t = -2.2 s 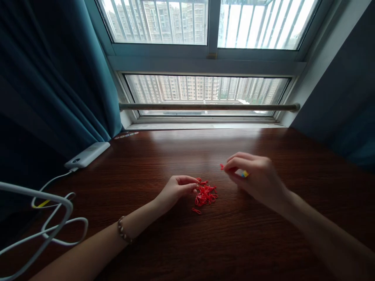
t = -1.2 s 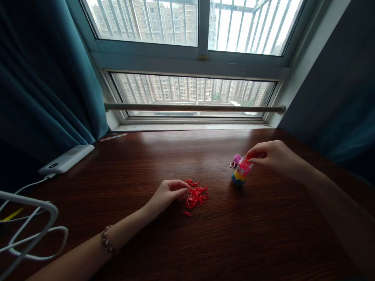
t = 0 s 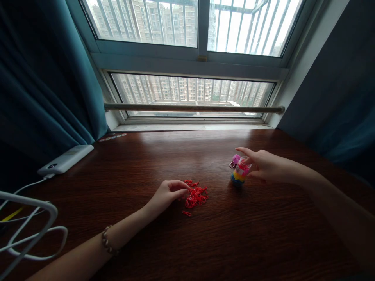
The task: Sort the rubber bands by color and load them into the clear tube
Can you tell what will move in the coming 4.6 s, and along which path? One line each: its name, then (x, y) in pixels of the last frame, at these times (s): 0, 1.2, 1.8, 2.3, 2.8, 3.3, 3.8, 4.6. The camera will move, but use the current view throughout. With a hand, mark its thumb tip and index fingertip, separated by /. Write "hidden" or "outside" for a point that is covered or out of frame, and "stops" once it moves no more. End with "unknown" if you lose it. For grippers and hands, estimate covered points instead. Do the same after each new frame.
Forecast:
small bunch of red rubber bands: hidden hidden (189, 185) (186, 188) (185, 182) (187, 186) (190, 192) (188, 193)
left hand: (189, 191)/(190, 191) (187, 189)/(189, 189) (186, 192)/(190, 184) (183, 188)/(187, 189) (183, 184)/(183, 181) (186, 187)/(186, 181) (189, 192)/(192, 192) (188, 190)/(187, 192)
right hand: (250, 175)/(234, 150) (249, 162)/(243, 154) (195, 185)/(192, 184) (199, 186)/(196, 180) (186, 213)/(185, 216) (190, 203)/(186, 206) (194, 197)/(188, 197) (191, 195)/(186, 194)

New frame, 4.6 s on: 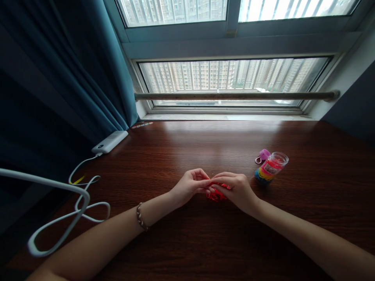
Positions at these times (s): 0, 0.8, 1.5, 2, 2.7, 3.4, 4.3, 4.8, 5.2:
small bunch of red rubber bands: (211, 183) (214, 184) (270, 152) (280, 157) (281, 157) hidden hidden hidden hidden
right hand: (215, 186)/(210, 184) (217, 188)/(214, 189) (277, 156)/(271, 157) (286, 157)/(277, 157) (291, 156)/(281, 154) (286, 160)/(274, 153) (223, 183)/(223, 187) (224, 177)/(222, 181) (223, 177)/(222, 180)

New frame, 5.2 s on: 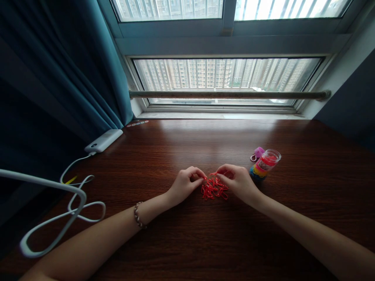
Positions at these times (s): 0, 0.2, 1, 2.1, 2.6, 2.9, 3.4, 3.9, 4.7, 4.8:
left hand: (204, 179)/(205, 178) (204, 180)/(204, 179) (203, 177)/(204, 178) (204, 178)/(205, 178) (211, 184)/(215, 184) (211, 185)/(215, 183) (210, 184)/(214, 185) stops
right hand: (218, 174)/(217, 177) (219, 175)/(217, 176) (220, 177)/(214, 177) (217, 181)/(214, 179) (215, 185)/(208, 186) (216, 184)/(209, 185) (213, 185)/(209, 181) (213, 184)/(209, 185) (214, 185)/(204, 179) (214, 184)/(204, 179)

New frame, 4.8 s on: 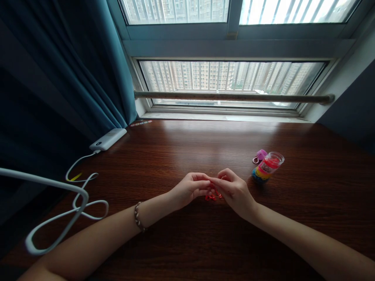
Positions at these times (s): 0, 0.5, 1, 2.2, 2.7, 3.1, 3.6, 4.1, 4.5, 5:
small bunch of red rubber bands: (210, 181) (211, 181) (225, 168) (273, 156) (275, 158) hidden hidden hidden hidden hidden
small bunch of red rubber bands: hidden hidden hidden hidden (210, 175) (212, 177) (213, 181) (211, 187) (213, 185) (211, 183)
left hand: (212, 184)/(215, 184) (211, 183)/(213, 182) (209, 188)/(212, 183) (210, 186)/(208, 186) (210, 177)/(209, 178) (210, 179)/(212, 179) (212, 183)/(214, 182) (213, 184)/(217, 189) (214, 187)/(219, 191) (212, 183)/(216, 185)
right hand: (217, 185)/(207, 179) (215, 184)/(211, 182) (233, 171)/(230, 171) (280, 154)/(272, 157) (279, 152)/(274, 155) (223, 184)/(219, 172) (218, 181)/(219, 181) (214, 190)/(213, 190) (215, 187)/(214, 188) (216, 186)/(214, 186)

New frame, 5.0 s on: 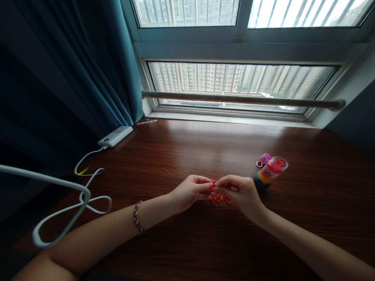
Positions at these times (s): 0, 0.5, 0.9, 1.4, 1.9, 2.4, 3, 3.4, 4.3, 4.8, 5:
small bunch of red rubber bands: (213, 184) (213, 188) (214, 186) (217, 179) (220, 176) (218, 179) (214, 188) (217, 186) (280, 159) stops
left hand: (215, 185)/(218, 187) (215, 190)/(219, 193) (217, 187)/(219, 187) (212, 182)/(215, 180) (211, 187)/(211, 187) (210, 184)/(209, 184) (216, 186)/(214, 187) (217, 187)/(217, 189) (214, 184)/(215, 186) stops
right hand: (219, 188)/(217, 188) (219, 191)/(212, 190) (219, 189)/(214, 189) (221, 182)/(220, 180) (224, 177)/(223, 175) (222, 178)/(221, 177) (217, 188)/(216, 186) (224, 186)/(223, 188) (285, 159)/(281, 159) (292, 156)/(284, 157) (298, 158)/(286, 156)

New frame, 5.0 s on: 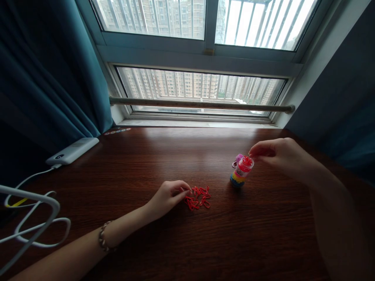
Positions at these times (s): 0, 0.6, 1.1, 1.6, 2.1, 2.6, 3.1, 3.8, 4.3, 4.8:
small bunch of red rubber bands: hidden hidden hidden hidden hidden (191, 193) (191, 191) (191, 194) (185, 183) (192, 195)
left hand: (189, 193)/(191, 194) (189, 192)/(191, 194) (188, 192)/(190, 193) (189, 210)/(192, 196) (189, 196)/(187, 198) (191, 196)/(193, 195) (190, 193)/(192, 192) (191, 195)/(195, 195) (185, 183)/(188, 183) (193, 198)/(197, 202)
right hand: (258, 157)/(249, 157) (249, 174)/(237, 161) (246, 170)/(236, 159) (250, 167)/(239, 158) (205, 190)/(201, 190) (194, 197)/(191, 196) (197, 189)/(193, 189) (194, 194)/(192, 194) (193, 205)/(194, 208) (194, 199)/(193, 202)

